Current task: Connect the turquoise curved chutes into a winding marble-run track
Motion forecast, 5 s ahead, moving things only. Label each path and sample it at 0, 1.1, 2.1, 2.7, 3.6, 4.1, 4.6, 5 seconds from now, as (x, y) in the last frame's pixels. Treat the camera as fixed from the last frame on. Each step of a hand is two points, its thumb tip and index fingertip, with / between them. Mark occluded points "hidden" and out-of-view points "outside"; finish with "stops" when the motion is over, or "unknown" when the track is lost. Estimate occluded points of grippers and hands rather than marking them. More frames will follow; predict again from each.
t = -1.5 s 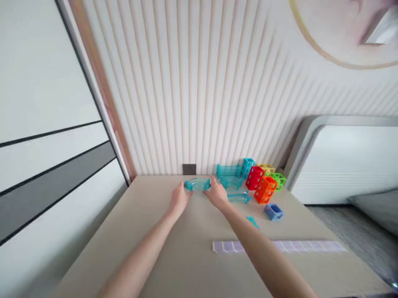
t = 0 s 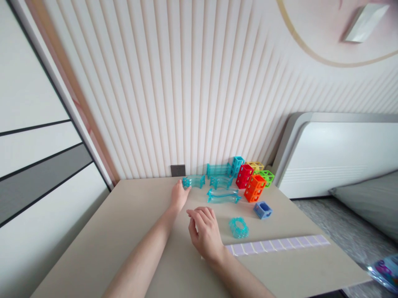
left hand: (189, 186)/(185, 182) (189, 188)/(186, 186) (181, 204)/(182, 194) (208, 262)/(215, 243) (214, 241)/(219, 237) (213, 239)/(219, 234) unknown
right hand: (194, 219)/(185, 213) (197, 221)/(189, 220) (195, 220)/(187, 219) (242, 238)/(243, 221) (250, 208)/(254, 199) (262, 207)/(269, 203) (191, 227)/(185, 212) (177, 242)/(180, 208)

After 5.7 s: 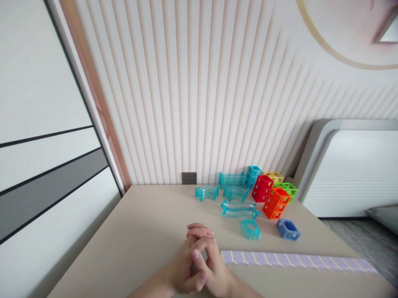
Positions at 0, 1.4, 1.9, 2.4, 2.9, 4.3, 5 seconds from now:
turquoise curved chute: (207, 190) (207, 190) (207, 190) (207, 190) (207, 190) (167, 210) (159, 211)
turquoise curved chute: (207, 195) (207, 195) (207, 195) (207, 195) (207, 195) (183, 187) (184, 193)
left hand: (207, 278)/(214, 243) (209, 275)/(214, 241) (210, 282)/(216, 247) (204, 254)/(215, 241) (201, 250)/(210, 249) (170, 209)/(171, 202) (172, 208)/(167, 207)
right hand: (197, 254)/(191, 240) (197, 255)/(191, 234) (196, 271)/(189, 236) (213, 211)/(208, 206) (208, 199)/(203, 181) (181, 191)/(187, 190) (189, 194)/(188, 191)

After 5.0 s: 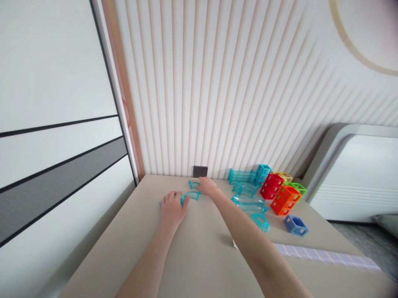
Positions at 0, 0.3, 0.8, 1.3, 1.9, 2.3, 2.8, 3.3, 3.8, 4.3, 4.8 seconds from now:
turquoise curved chute: (172, 199) (161, 195) (157, 200) (151, 205) stops
turquoise curved chute: (244, 188) (243, 188) (242, 187) (242, 189) (239, 189) (229, 181) (181, 184) (179, 184) (191, 194) (197, 207) (200, 215)
turquoise curved chute: (244, 191) (243, 191) (242, 191) (242, 192) (239, 192) (230, 185) (182, 188) (180, 188) (184, 185) stops
long wavy turquoise chute: (251, 204) (251, 204) (251, 204) (251, 204) (251, 204) (251, 204) (251, 204) (251, 204) (251, 204) (251, 204) (240, 201)
left hand: (186, 196)/(181, 195) (173, 190)/(168, 189) (171, 194)/(165, 196) (180, 194)/(178, 190) (183, 202)/(183, 196) (179, 202)/(180, 197) (179, 197)/(173, 182) (178, 195)/(171, 182) (175, 202)/(182, 194) (179, 209)/(190, 203) (190, 221)/(193, 205)
right hand: (201, 185)/(199, 183) (224, 180)/(223, 179) (250, 194)/(244, 181) (249, 195)/(245, 186) (247, 195)/(243, 186) (237, 187)/(233, 178) (190, 186)/(185, 179) (186, 185)/(187, 181) (196, 200)/(191, 189) (253, 214)/(242, 195) (239, 202)/(237, 198)

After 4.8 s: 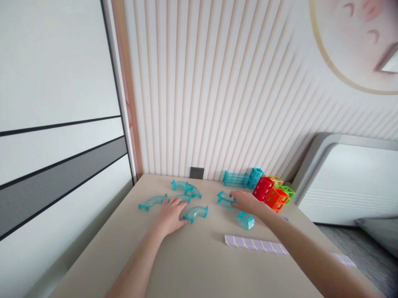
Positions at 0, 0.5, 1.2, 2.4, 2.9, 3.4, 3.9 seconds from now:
long wavy turquoise chute: (233, 201) (186, 190) (190, 178) (192, 178) stops
turquoise ring piece: (246, 220) (246, 220) (246, 220) hidden (243, 215) (200, 195) (177, 179)
left hand: (185, 219)/(188, 205) (178, 193)/(173, 183) (158, 191)/(157, 184) (170, 195)/(171, 192) (177, 196)/(180, 194) (178, 199)/(181, 195) (180, 199)/(182, 196)
right hand: (232, 203)/(230, 198) (186, 193)/(185, 187) (178, 189)/(178, 183) (201, 180)/(203, 178) (236, 219)/(237, 205) (201, 203)/(199, 189) (172, 185)/(174, 172)

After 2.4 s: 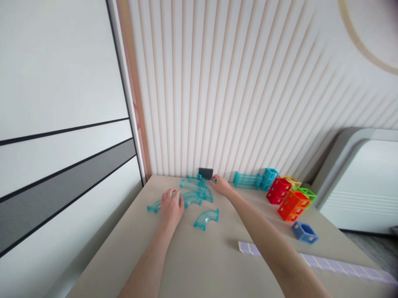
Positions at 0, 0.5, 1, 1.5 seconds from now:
turquoise ring piece: hidden (259, 222) (212, 199) (187, 181)
left hand: (179, 197)/(180, 193) (187, 197)/(189, 195) (188, 200)/(191, 197) (189, 201)/(191, 198)
right hand: (211, 180)/(212, 179) (250, 223)/(250, 208) (212, 205)/(209, 190) (181, 186)/(182, 173)

